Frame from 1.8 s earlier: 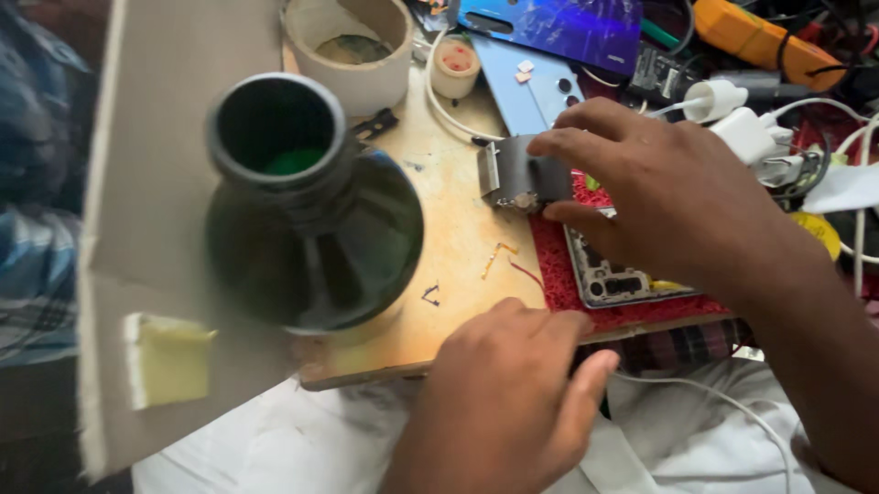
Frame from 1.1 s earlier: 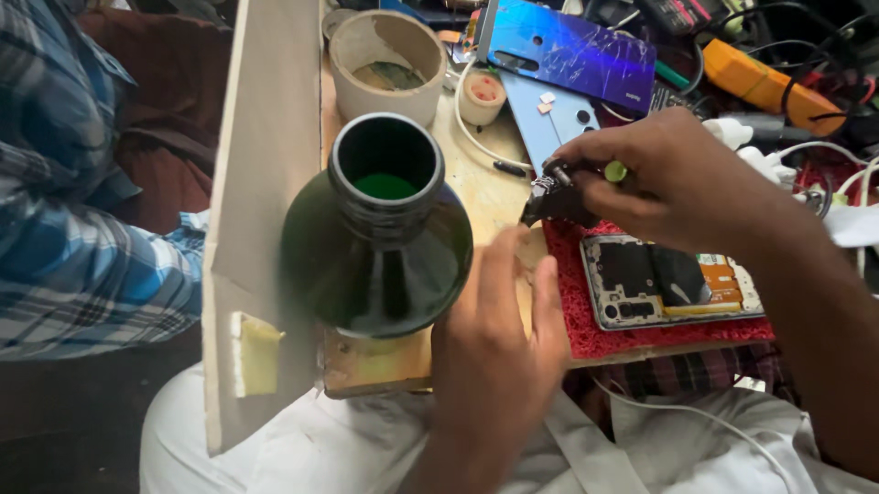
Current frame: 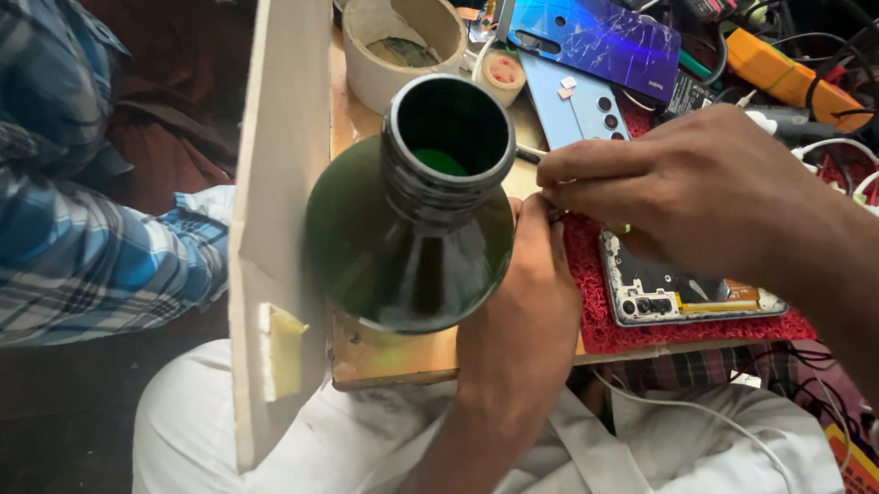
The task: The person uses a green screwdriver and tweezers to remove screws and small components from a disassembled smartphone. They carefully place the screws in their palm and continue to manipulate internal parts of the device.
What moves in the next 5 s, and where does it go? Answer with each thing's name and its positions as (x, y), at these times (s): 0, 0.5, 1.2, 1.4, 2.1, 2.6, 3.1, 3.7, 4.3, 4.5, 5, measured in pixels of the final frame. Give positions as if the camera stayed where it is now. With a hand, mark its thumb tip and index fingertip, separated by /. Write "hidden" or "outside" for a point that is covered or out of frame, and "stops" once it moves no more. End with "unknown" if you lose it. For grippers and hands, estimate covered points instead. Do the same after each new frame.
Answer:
curved black magnet with screws: (554, 213) (550, 204) (553, 186) stops
green screwdriver: (626, 228) (619, 209) (808, 291) (804, 323) (733, 326) (716, 364) (779, 382) (685, 374) (795, 310) (722, 319) (721, 325)
bunch of tiny screws: hidden hidden hidden hidden (616, 329) (623, 339) (634, 343) (617, 341) (603, 339) (570, 332) (565, 316)
left hand: (550, 228)/(547, 203) (555, 225)/(535, 194) (584, 232)/(526, 228) (599, 254)/(617, 207) (540, 236)/(644, 170) (540, 240)/(655, 177) (535, 250)/(654, 176) (543, 247)/(658, 178) (513, 250)/(628, 183) (484, 252)/(591, 193) (483, 246)/(586, 209)
right hand: (614, 223)/(565, 202) (601, 214)/(566, 187) (708, 283)/(714, 256) (691, 311)/(693, 287) (658, 341)/(644, 301) (655, 362)/(634, 323) (675, 356)/(670, 317) (654, 389)/(639, 347) (720, 325)/(719, 317) (686, 327)/(691, 315) (667, 330)/(674, 316)

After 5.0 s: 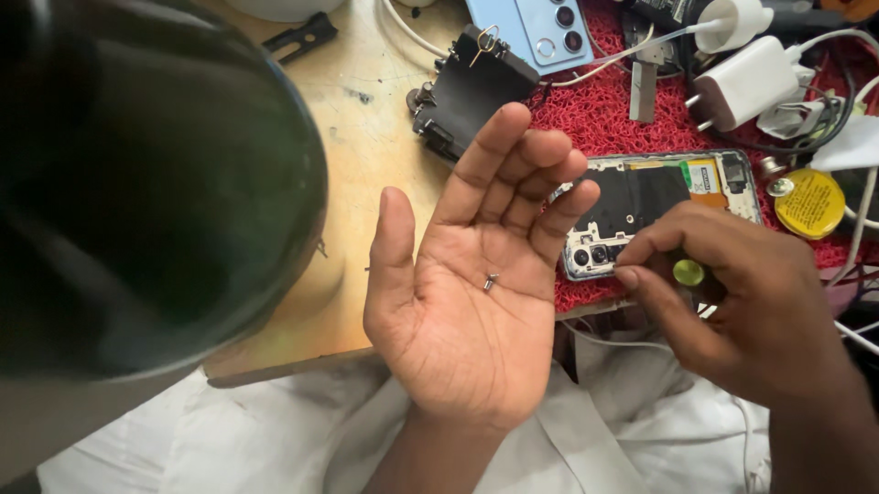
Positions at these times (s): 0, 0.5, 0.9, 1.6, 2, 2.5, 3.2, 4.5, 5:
green screwdriver: (688, 273) (667, 288) (645, 299) (816, 274) (817, 254) (799, 246) (792, 253) (766, 257) (769, 249)
bunch of tiny screws: (490, 283) (489, 278) (490, 273) (491, 271) (494, 270) (501, 267) (503, 268) stops
left hand: (380, 198)/(514, 139) (386, 198)/(512, 146) (381, 198)/(511, 148) (388, 193)/(517, 156) (389, 193)/(519, 158) (395, 198)/(524, 157) (398, 200)/(526, 159) (406, 203)/(528, 165) (406, 201)/(532, 163)
right hand: (626, 281)/(634, 265) (621, 281)/(633, 264) (618, 288)/(621, 266) (774, 256)/(743, 242) (794, 247)/(772, 242) (732, 251)/(728, 239) (697, 259)/(722, 230) (665, 261)/(727, 233) (681, 254)/(804, 210)

